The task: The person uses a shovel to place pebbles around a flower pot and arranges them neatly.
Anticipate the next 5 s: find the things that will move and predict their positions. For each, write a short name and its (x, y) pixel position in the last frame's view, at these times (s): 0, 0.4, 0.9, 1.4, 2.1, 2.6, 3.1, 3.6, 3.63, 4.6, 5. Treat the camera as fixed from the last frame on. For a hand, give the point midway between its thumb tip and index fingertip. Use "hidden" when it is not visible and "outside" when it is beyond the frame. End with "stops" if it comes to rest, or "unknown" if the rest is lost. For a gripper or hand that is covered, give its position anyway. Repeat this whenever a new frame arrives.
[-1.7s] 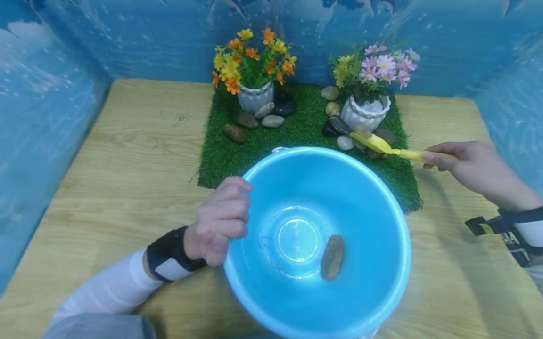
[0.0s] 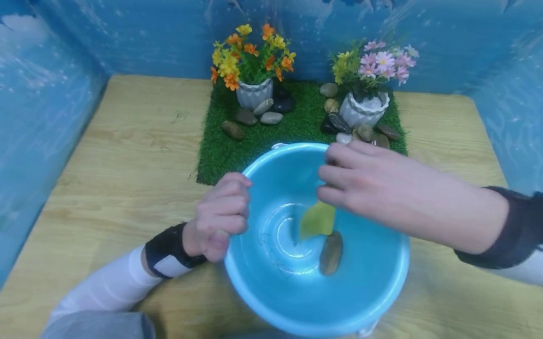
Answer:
yellow plastic shovel: hidden (320, 217) (314, 242) (321, 234) (311, 234) (319, 232) (328, 225) (333, 194) (332, 196) (312, 228) (310, 234)
oblong brown pebble: (331, 253) (331, 253) (331, 253) (334, 254) (313, 274) (295, 275) (289, 225) (289, 225) (289, 225) (269, 250) (276, 262)
left hand: (226, 236) (228, 237) (230, 236) (232, 236) (233, 233) (235, 231) (242, 237) stops

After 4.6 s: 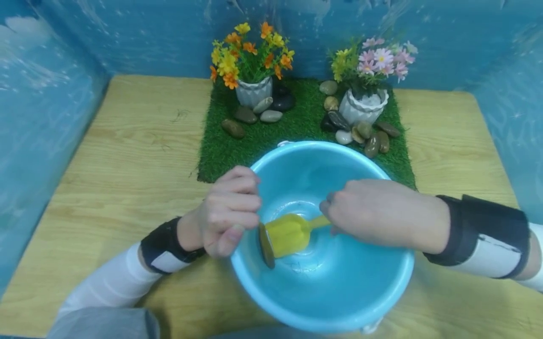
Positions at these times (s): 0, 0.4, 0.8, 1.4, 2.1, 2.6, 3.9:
yellow plastic shovel: (311, 225) (308, 230) (333, 229) (380, 174) (372, 142) (331, 125) (421, 82)
oblong brown pebble: (266, 246) (272, 257) (284, 271) (314, 182) (336, 124) (306, 102) (311, 108)
right hand: (333, 233) (334, 231) (359, 220) (415, 170) (394, 146) (345, 136) (422, 112)

